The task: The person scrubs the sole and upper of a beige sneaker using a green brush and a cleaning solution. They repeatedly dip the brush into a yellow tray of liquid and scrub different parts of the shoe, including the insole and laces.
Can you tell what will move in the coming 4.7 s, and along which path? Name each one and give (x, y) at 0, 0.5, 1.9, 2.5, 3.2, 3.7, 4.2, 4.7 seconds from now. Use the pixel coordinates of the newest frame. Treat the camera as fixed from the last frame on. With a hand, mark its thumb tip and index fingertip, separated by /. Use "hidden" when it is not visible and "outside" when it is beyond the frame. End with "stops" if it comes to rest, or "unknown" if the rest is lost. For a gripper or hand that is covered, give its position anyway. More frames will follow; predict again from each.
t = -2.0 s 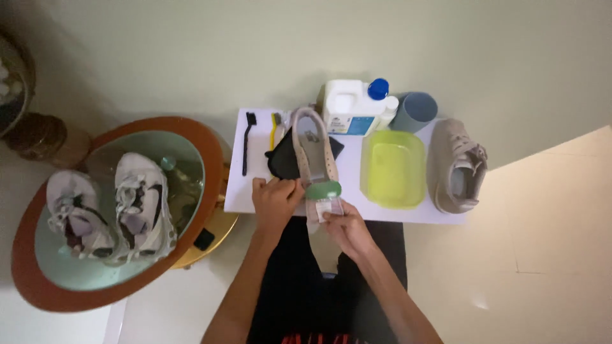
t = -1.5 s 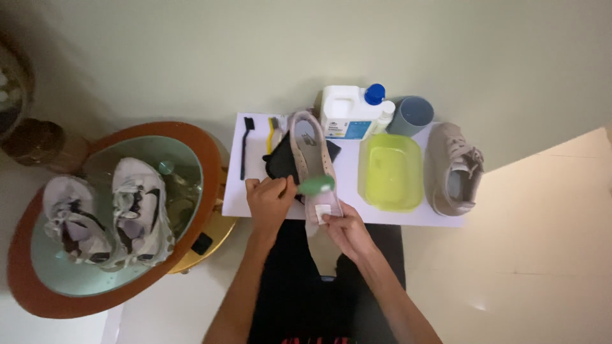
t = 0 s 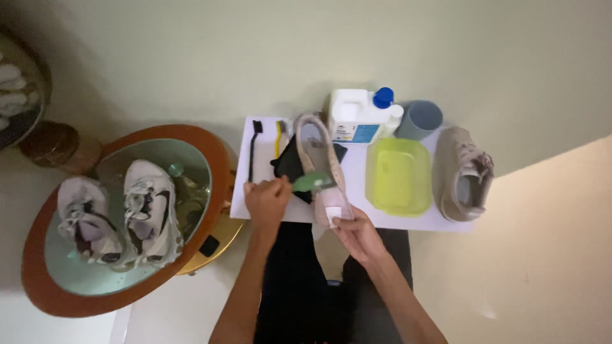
green scrub brush: (302, 183) (321, 218) (320, 215) (313, 198) (316, 205) (315, 195) (303, 177) (323, 184)
left hand: (282, 178)/(280, 197) (312, 191)/(295, 210) (322, 185)/(307, 197) (310, 178)/(302, 184) (318, 184)/(303, 191) (311, 169)/(300, 185) (286, 156)/(278, 177) (312, 164)/(304, 177)

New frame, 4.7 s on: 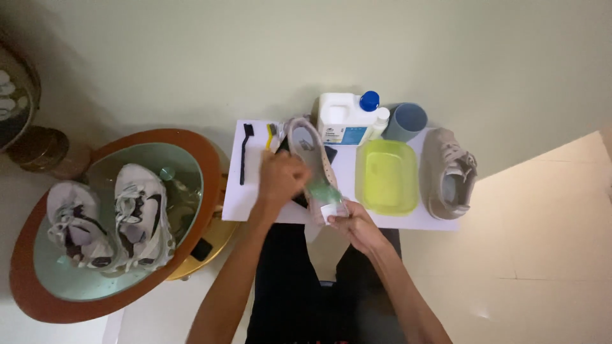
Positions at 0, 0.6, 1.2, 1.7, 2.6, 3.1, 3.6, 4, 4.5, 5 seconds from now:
green scrub brush: (317, 187) (314, 182) (313, 178) (310, 175) (324, 206) (311, 191) (298, 190) (314, 209) (318, 212) (323, 199)
left hand: (305, 168)/(298, 181) (300, 161)/(293, 179) (296, 163)/(292, 177) (291, 168)/(280, 187) (311, 182)/(305, 198) (292, 171)/(287, 197) (275, 169)/(273, 195) (302, 184)/(292, 199) (309, 187)/(299, 197) (313, 177)/(305, 193)

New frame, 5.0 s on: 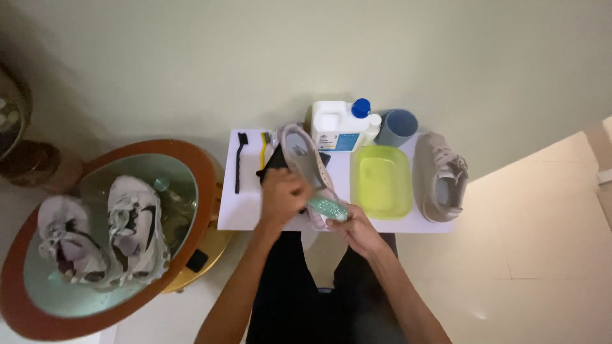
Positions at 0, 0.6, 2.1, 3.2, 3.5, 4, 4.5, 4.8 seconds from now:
green scrub brush: (319, 204) (323, 211) (310, 182) (309, 177) (303, 172) (316, 182) (300, 178) (315, 184)
left hand: (309, 183)/(301, 199) (311, 182)/(305, 203) (316, 189)/(306, 205) (286, 165)/(286, 178) (277, 161)/(277, 187) (295, 162)/(296, 192) (283, 169)/(281, 178) (293, 171)/(294, 190)
right hand: (326, 224)/(317, 204) (325, 224)/(321, 210) (324, 219)/(326, 213) (331, 210)/(331, 201) (333, 206)/(339, 181) (318, 195)/(313, 180) (334, 184)/(324, 177) (331, 188)/(322, 187)

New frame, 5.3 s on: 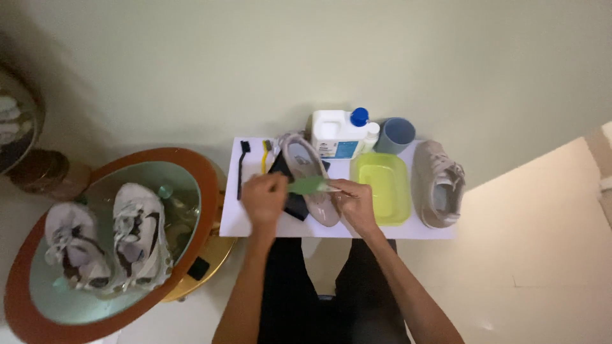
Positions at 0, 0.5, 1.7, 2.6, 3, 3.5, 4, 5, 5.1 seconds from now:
green scrub brush: (298, 186) (285, 181) (313, 191) (281, 184) (300, 186) (316, 190) (286, 181) (301, 187) (292, 183)
left hand: (278, 173)/(274, 198) (258, 178)/(265, 197) (291, 178)/(293, 198) (259, 184)/(265, 204) (280, 181)/(284, 203) (294, 182)/(295, 206) (260, 179)/(267, 206) (279, 182)/(282, 206) (267, 181)/(273, 205)

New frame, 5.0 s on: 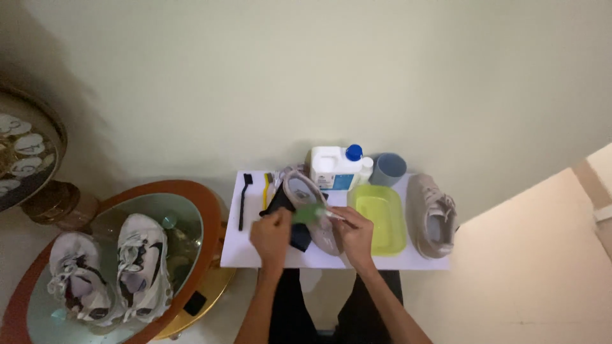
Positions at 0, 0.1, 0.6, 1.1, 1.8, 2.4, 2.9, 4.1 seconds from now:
green scrub brush: (300, 216) (292, 213) (296, 210) (314, 215) (301, 222) (312, 233) (306, 214) (309, 210)
left hand: (280, 212)/(282, 234) (268, 210)/(273, 233) (279, 210)/(287, 240) (305, 221)/(308, 241) (295, 233)/(291, 254) (307, 243)/(301, 266) (300, 220)/(310, 240) (306, 219)/(309, 234)
right hand: (333, 219)/(327, 213) (333, 219)/(327, 213) (315, 233)/(313, 218) (321, 228)/(325, 226) (322, 222)/(330, 225) (322, 207)/(324, 208) (317, 211)/(319, 207) (328, 206)/(323, 209)

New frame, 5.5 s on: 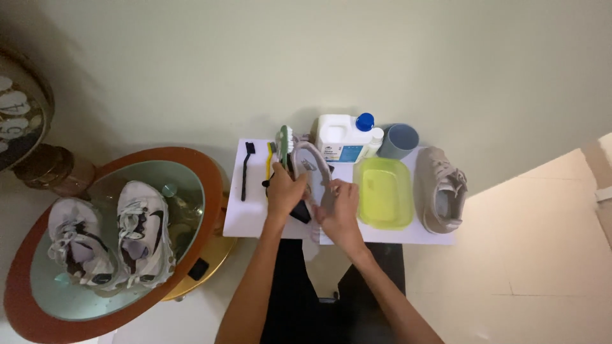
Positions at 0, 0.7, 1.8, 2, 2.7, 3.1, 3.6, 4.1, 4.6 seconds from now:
unlaced beige sneaker: (314, 182) (326, 193) (435, 200) (435, 201) (434, 199) (438, 199) (436, 198) (422, 195) (419, 190)
green scrub brush: (284, 153) (278, 154) (382, 192) (392, 191) (381, 185) (386, 187) (380, 185) (375, 190) (369, 193)
left hand: (308, 174)/(278, 163) (300, 189)/(301, 171) (376, 199)/(369, 195) (389, 203)/(387, 199) (373, 193)/(375, 187) (376, 192)/(382, 187) (377, 194)/(371, 188) (369, 195)/(366, 189) (367, 192)/(363, 191)
right hand: (317, 209)/(331, 186) (340, 206)/(340, 179) (448, 212)/(467, 185) (446, 216)/(464, 190) (445, 214)/(464, 190) (449, 218)/(468, 188) (444, 216)/(463, 187) (435, 209)/(450, 183) (433, 204)/(451, 174)

